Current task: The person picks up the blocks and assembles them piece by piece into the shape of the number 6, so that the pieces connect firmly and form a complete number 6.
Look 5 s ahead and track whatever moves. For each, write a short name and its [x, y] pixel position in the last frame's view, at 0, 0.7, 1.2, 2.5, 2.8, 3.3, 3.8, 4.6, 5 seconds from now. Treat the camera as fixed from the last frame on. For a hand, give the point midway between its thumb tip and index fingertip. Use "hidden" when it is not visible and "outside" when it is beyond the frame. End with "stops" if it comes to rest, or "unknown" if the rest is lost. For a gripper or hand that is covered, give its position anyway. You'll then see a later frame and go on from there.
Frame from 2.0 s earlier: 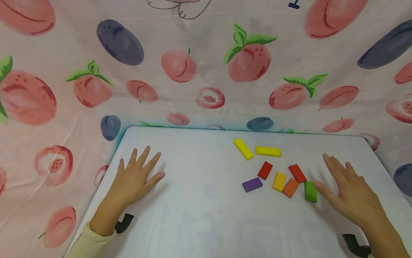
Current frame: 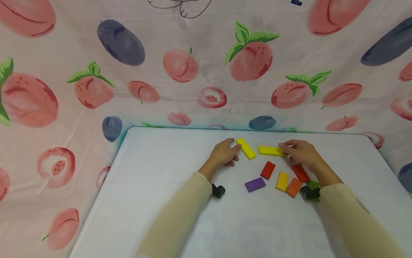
long yellow block: [247, 148] [246, 149] [237, 153] [204, 164] [206, 168] stops
long yellow block: [270, 151] [270, 150] [270, 151] [248, 156] [242, 154] [231, 153] [224, 152] stops
left hand: [238, 143] [243, 144] [236, 148] [205, 158] [208, 162] [207, 164] stops
right hand: [280, 146] [278, 152] [278, 152] [256, 154] [249, 152] [238, 149] [232, 148] [232, 148] [229, 146]

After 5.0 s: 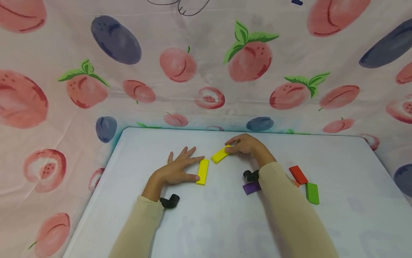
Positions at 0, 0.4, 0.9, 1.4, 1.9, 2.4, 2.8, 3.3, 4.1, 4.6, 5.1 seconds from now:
long yellow block: [221, 154] [221, 154] [220, 153] [217, 153] [216, 151] [214, 151] stops

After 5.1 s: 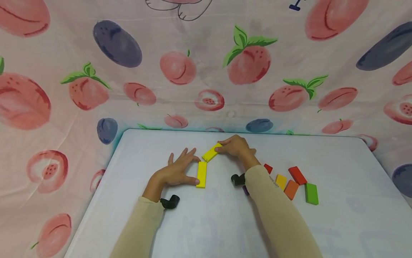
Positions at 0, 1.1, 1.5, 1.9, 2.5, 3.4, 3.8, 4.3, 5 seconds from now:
right hand: [219, 146] [219, 146] [219, 146] [219, 145] [219, 144] [246, 152] [258, 160] [267, 166] [264, 169]

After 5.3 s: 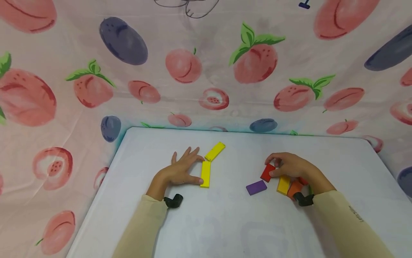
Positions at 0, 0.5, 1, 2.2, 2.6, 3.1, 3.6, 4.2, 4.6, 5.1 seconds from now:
red block: [268, 173] [267, 173] [267, 175] [254, 172] [244, 176] [233, 180] [228, 183] [222, 187] stops
right hand: [268, 170] [268, 172] [270, 175] [258, 171] [247, 174] [237, 178] [231, 181] [227, 183] stops

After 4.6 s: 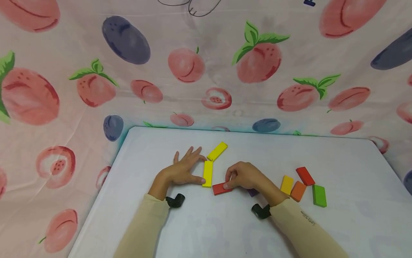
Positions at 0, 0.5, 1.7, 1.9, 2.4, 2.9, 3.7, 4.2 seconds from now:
right hand: [227, 184] [227, 183] [228, 184] [228, 184] [228, 184] [229, 179] [255, 183] [257, 187]

